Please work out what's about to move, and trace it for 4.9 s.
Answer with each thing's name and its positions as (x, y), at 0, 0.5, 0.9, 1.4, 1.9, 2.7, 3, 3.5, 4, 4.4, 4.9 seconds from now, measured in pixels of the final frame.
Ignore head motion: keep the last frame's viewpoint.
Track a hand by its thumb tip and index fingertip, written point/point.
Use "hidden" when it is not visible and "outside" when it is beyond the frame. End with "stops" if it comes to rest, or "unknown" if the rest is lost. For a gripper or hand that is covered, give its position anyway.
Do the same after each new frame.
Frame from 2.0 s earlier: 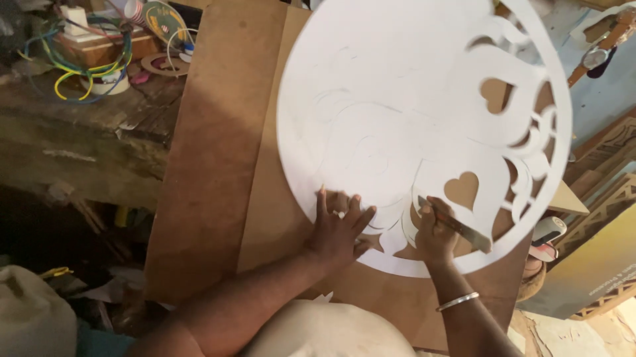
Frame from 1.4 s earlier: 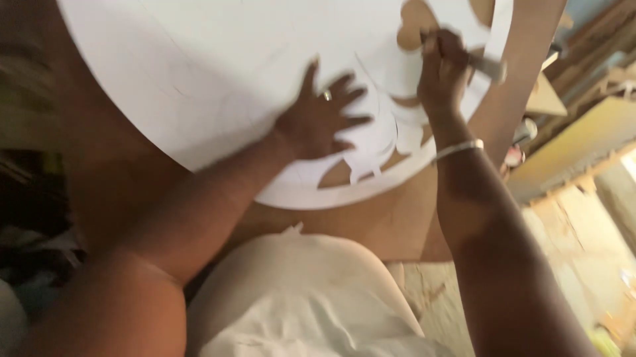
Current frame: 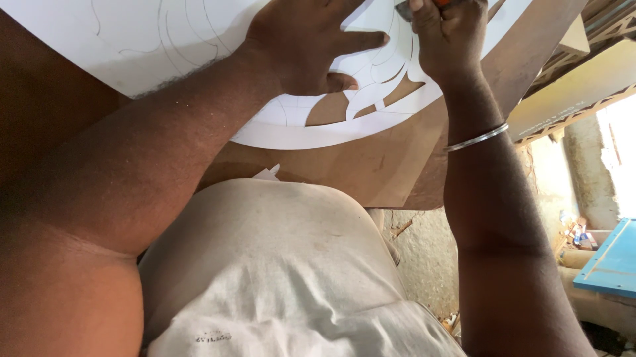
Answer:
flat metal craft knife: (427, 5) (406, 6) outside outside outside outside outside (476, 6) (473, 15) (470, 24) (466, 34)
right hand: outside/(417, 15) outside/(415, 4) outside/(411, 11) (413, 3)/(413, 11) (411, 2)/(414, 20) (410, 8)/(411, 24) (414, 15)/(412, 35) (414, 22)/(408, 46) (416, 32)/(407, 58) (412, 33)/(405, 57) (410, 41)/(401, 68)

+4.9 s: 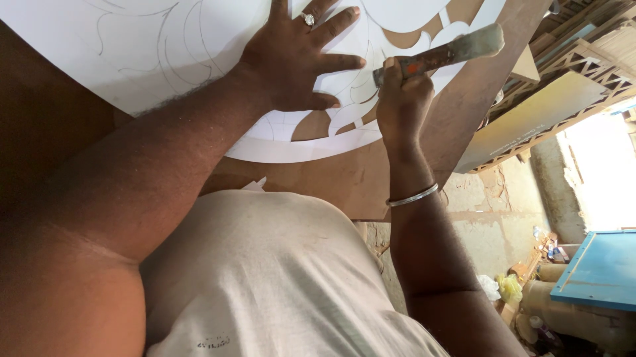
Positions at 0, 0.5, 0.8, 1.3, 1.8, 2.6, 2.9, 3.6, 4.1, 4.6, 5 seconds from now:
round white paper stencil: (229, 47) (229, 47) (225, 41) (218, 56) stops
flat metal craft knife: (439, 57) (436, 69) (446, 98) (457, 51) (456, 49) (453, 32) (452, 38) (448, 47) (445, 57) (443, 62) (442, 68)
left hand: (334, 109)/(358, 62) (333, 109)/(358, 62) (342, 112)/(366, 64) (358, 101)/(367, 47) (360, 101)/(368, 48) (358, 101)/(368, 48) stops
right hand: (390, 61)/(383, 85) (390, 70)/(379, 86) (405, 72)/(399, 71) (412, 46)/(403, 47) (407, 44)/(398, 49) (402, 38)/(395, 56) (400, 42)/(392, 67) (399, 50)/(390, 65) (399, 56)/(385, 69) (398, 57)/(382, 78) (397, 61)/(382, 82)

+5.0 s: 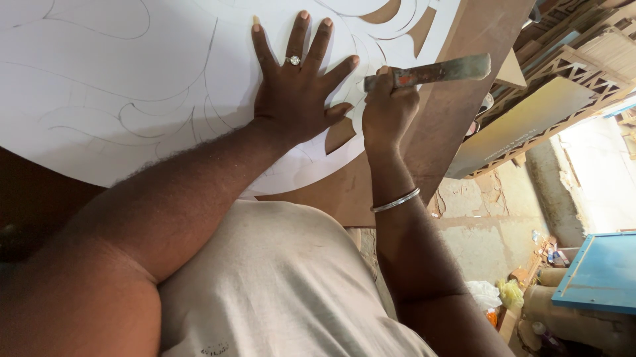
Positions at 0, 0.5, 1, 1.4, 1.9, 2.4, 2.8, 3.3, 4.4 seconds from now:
flat metal craft knife: (428, 74) (426, 77) (425, 81) (422, 86) (420, 91) (417, 94) (416, 96) (413, 94) (415, 100)
right hand: (386, 68)/(372, 89) (386, 73)/(370, 94) (385, 74)/(369, 90) (384, 75)/(366, 93) (382, 80)/(368, 91) (380, 81)/(363, 93) (378, 83)/(361, 95) (376, 84)/(361, 96) (375, 88)/(371, 87)

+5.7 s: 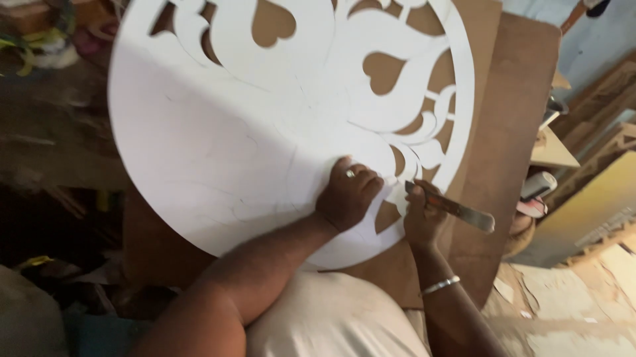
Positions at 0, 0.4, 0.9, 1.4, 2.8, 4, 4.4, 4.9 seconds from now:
small white paper cutout: hidden hidden (393, 183) (396, 186) (397, 195) (391, 240) (356, 278) (356, 278)
left hand: (374, 190)/(379, 183) (381, 186)/(385, 177) (386, 174)/(386, 174) (392, 173)/(391, 175) (390, 204)/(389, 203) (392, 283)/(394, 267) (375, 227)/(382, 198) (377, 226)/(385, 197)

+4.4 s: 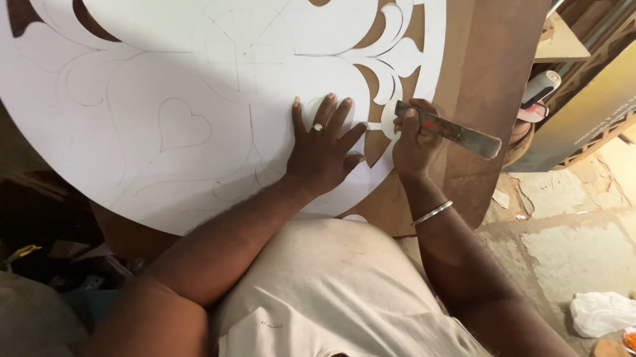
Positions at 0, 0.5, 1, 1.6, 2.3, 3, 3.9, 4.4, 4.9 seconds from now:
flat metal craft knife: (448, 129) (445, 124) (448, 110) (450, 110) (452, 102) (450, 104) (443, 106) (440, 108) (435, 112)
right hand: (412, 110)/(410, 102) (409, 111)/(407, 105) (406, 102)/(399, 102) (408, 102)/(400, 102) (408, 102)/(399, 101) (408, 105)/(395, 109) (401, 105)/(390, 110) (396, 108)/(390, 113) (394, 115)/(389, 118)

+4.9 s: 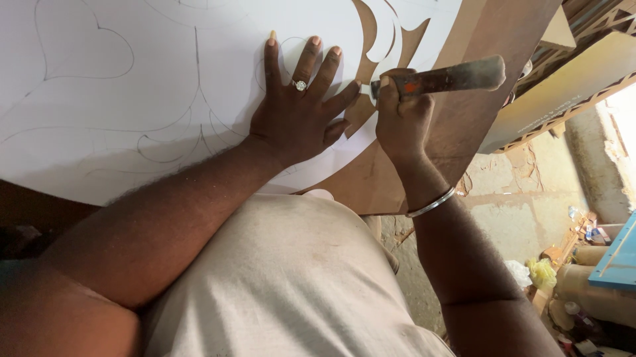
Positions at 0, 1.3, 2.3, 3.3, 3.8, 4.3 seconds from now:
round white paper stencil: (204, 65) (204, 65) outside outside outside outside
flat metal craft knife: (437, 81) (399, 150) (370, 182) (394, 161) (489, 68) (506, 64)
left hand: (350, 125)/(354, 85) (346, 126)/(342, 94) (323, 125)/(333, 96) (323, 137)/(333, 107) (324, 135)/(330, 96) (325, 132)/(332, 88)
right hand: (388, 81)/(381, 84) (391, 107)/(393, 86) (365, 147)/(367, 128) (391, 124)/(390, 99) (459, 42)/(450, 30) (471, 38)/(456, 23)

